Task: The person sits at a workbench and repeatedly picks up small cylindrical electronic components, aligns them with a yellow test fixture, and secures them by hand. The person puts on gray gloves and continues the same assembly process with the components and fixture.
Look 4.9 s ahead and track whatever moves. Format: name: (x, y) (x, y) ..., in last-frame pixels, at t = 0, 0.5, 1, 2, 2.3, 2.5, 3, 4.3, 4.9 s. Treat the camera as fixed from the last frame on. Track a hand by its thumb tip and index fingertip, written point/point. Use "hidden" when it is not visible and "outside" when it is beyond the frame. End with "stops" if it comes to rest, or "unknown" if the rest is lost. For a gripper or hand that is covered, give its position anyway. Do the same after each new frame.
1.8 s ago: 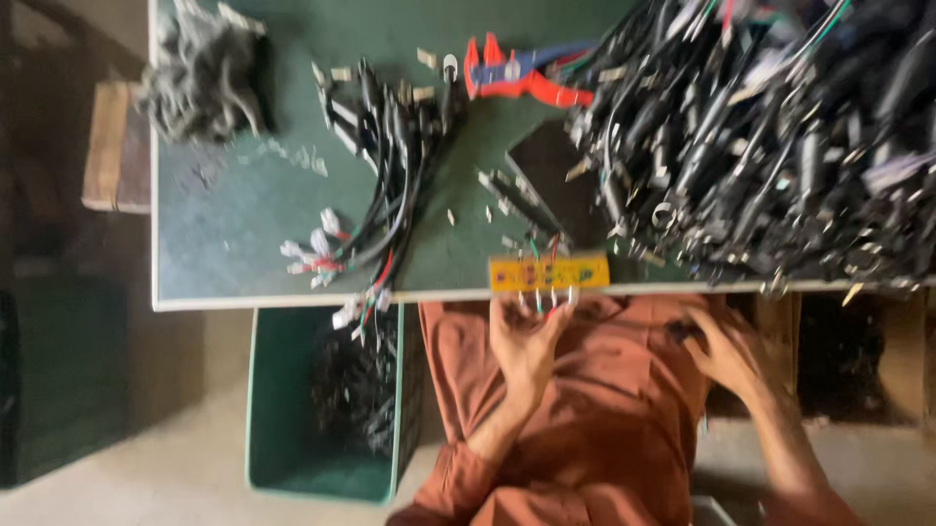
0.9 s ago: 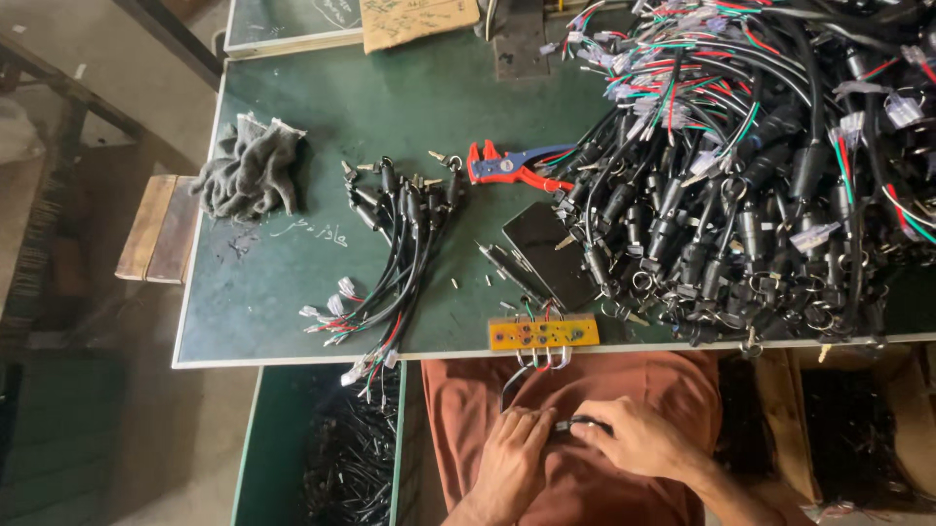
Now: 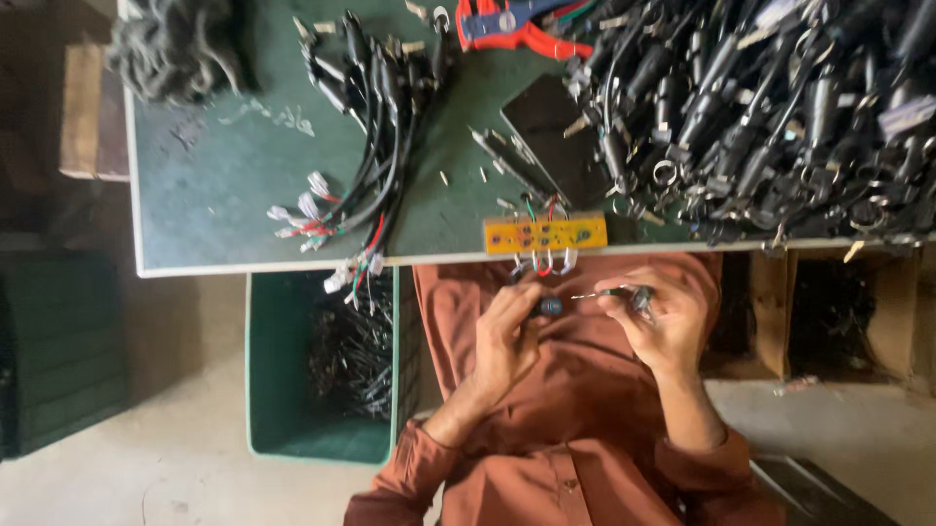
black key switch with cable: (547, 305) (550, 321) (554, 323) (653, 384) (428, 102) (436, 94) stops
black key switch with cable: hidden hidden hidden hidden hidden (615, 138) (527, 313) (552, 296) (552, 291)
left hand: (536, 315)/(544, 288) (532, 337)/(545, 302) (547, 337)/(547, 304) (544, 401)/(547, 393) (411, 212)/(403, 180) (445, 208)/(428, 171) (519, 285)/(527, 271) (546, 281)/(544, 283) (546, 279)/(535, 271)
right hand: (596, 296)/(597, 288) (583, 324)/(586, 306) (576, 323)/(580, 319) (692, 353)/(695, 355) (605, 175)/(619, 153) (585, 131)/(614, 133) (536, 314)/(537, 302) (571, 283)/(564, 282) (566, 274)/(558, 284)

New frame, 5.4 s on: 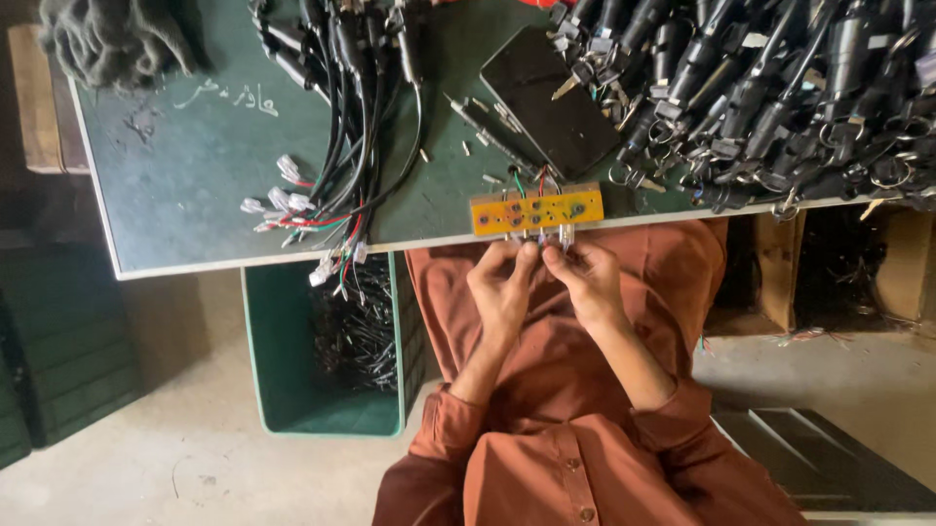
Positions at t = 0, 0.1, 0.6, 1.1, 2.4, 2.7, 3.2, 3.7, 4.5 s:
black key switch with cable: (543, 260) (543, 257) (542, 257) (540, 256) (535, 263) (536, 259) (595, 306) (541, 297) (561, 298)
left hand: (531, 248)/(529, 252) (530, 245)/(526, 250) (529, 251)/(527, 251) (522, 247)/(520, 252) (513, 249)/(511, 253) (515, 244)/(516, 250) (520, 242)/(521, 246) (541, 304)/(535, 276) (545, 312)/(555, 276)
right hand: (548, 255)/(544, 251) (549, 253)/(546, 247) (550, 251)/(548, 244) (550, 253)/(546, 245) (530, 269)/(534, 249) (509, 242)/(518, 223) (634, 309)/(634, 306) (570, 304)/(573, 296) (596, 315)/(601, 293)

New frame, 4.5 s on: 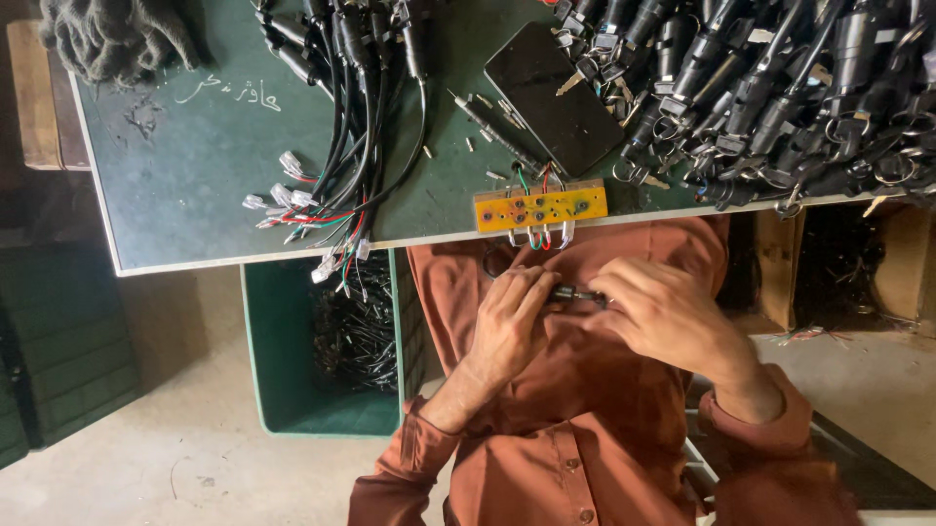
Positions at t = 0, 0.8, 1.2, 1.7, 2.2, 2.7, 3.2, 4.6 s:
black key switch with cable: (559, 294) (543, 290) (555, 283) (552, 276) (575, 280) (368, 66) (312, 66) (312, 66)
black key switch with cable: hidden hidden hidden hidden hidden hidden (722, 25) (576, 261)
left hand: (543, 308)/(553, 272) (555, 300)/(545, 274) (547, 307)/(547, 265) (540, 301)/(544, 263) (567, 308)/(555, 264) (414, 190)/(387, 161) (509, 241)/(503, 214) (568, 271)/(564, 261)
right hand: (593, 311)/(598, 289) (600, 278)/(599, 259) (603, 295)/(584, 268) (575, 276)/(575, 274) (607, 257)/(611, 278) (634, 99)/outside (686, 64)/(697, 39) (594, 263)/(590, 249)

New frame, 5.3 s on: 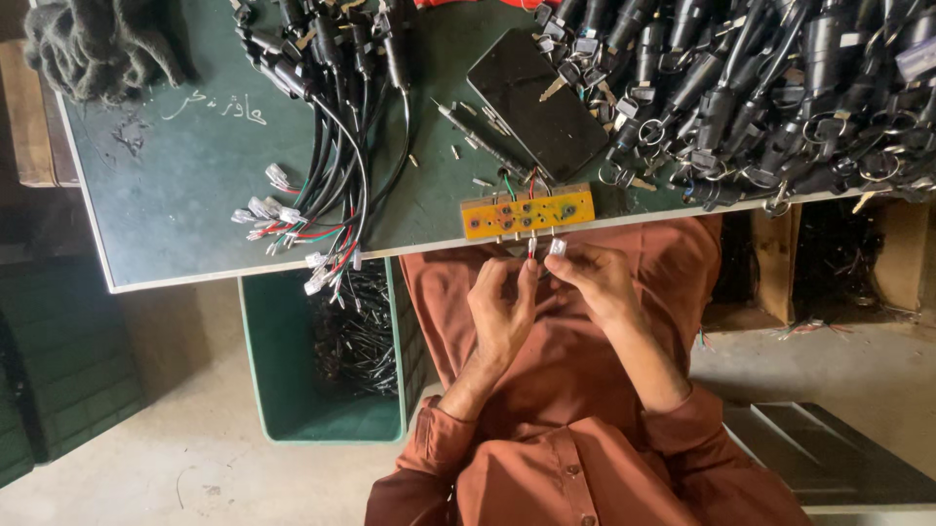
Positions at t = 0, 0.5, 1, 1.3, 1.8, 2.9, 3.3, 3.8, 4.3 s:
black key switch with cable: (544, 269) (545, 268) (544, 264) (541, 264) (532, 269) (529, 263) (527, 266) (525, 267) (538, 262)
left hand: (531, 263)/(525, 266) (533, 263)/(525, 263) (535, 259)/(529, 259) (532, 259)/(528, 256) (518, 270)/(519, 270) (514, 259)/(515, 263) (514, 262)/(513, 267) (512, 260)/(513, 265) (537, 281)/(547, 256)
right hand: (555, 263)/(552, 259) (559, 252)/(554, 255) (557, 246)/(555, 240) (545, 259)/(542, 249) (532, 257)/(530, 254) (537, 257)/(538, 252) (537, 258)/(537, 253) (536, 259)/(538, 258) (601, 240)/(552, 245)

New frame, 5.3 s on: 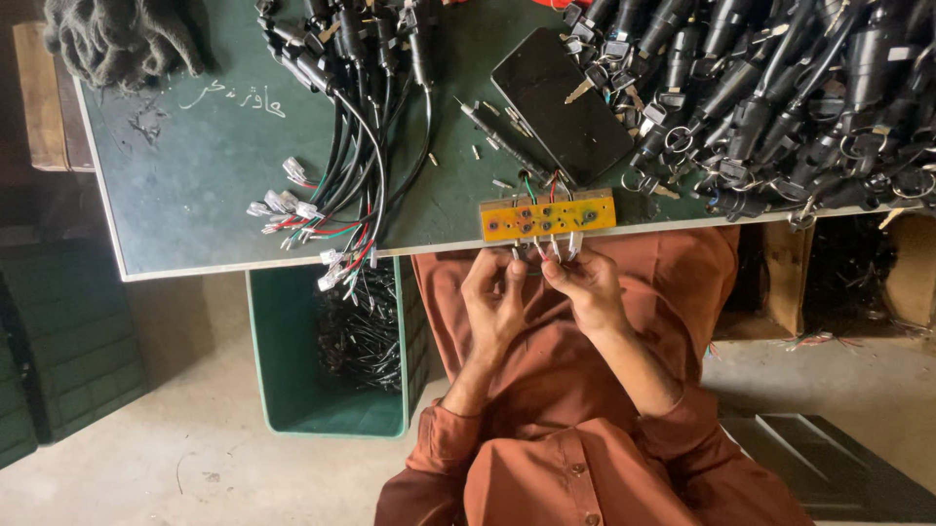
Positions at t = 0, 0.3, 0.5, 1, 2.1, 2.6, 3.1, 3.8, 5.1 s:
black key switch with cable: (541, 266) (537, 267) (545, 267) (565, 261) (565, 341) (524, 303) (541, 307) (539, 303) (405, 120)
left hand: (522, 260)/(517, 268) (520, 259)/(514, 267) (515, 253)/(513, 261) (516, 248)/(520, 259) (541, 344)/(547, 305) (517, 310)/(512, 279) (535, 304)/(541, 281) (524, 311)/(535, 279) (335, 106)/(307, 90)
right hand: (545, 264)/(543, 252) (542, 263)/(542, 252) (543, 277)/(545, 254) (627, 261)/(632, 236) (582, 327)/(581, 316) (647, 283)/(644, 267) (587, 291)/(591, 276) (588, 296)/(593, 287) (595, 325)/(571, 265)

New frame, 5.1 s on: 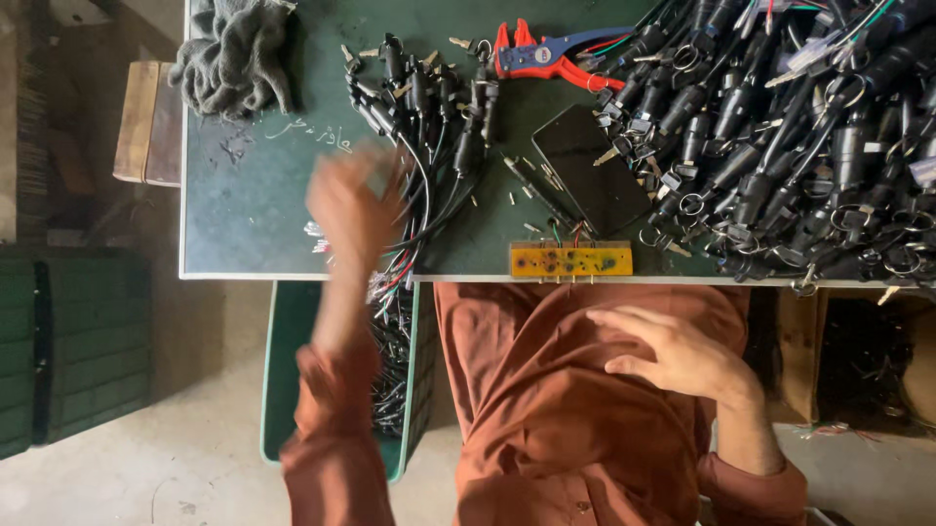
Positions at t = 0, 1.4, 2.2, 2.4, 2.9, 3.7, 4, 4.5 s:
gray knit glove: (240, 57) (531, 158) (562, 255) (572, 261) (587, 313) (636, 306) (616, 303) (670, 301)
gray knit glove: (218, 76) (518, 129) (522, 151) stops
left hand: (406, 150)/(386, 135) (512, 243)/(501, 203) (549, 337)/(551, 317) (576, 338)/(572, 328) (614, 403)/(620, 376) (584, 349)/(574, 341) (578, 338)/(583, 337) (607, 376)/(609, 368)
right hand: (610, 371)/(592, 311) (544, 224)/(555, 200) (621, 280)/(633, 315) (613, 275)/(606, 298) (582, 263)/(536, 276) (706, 231)/(609, 216) (705, 229)/(601, 188) (747, 239)/(647, 192)

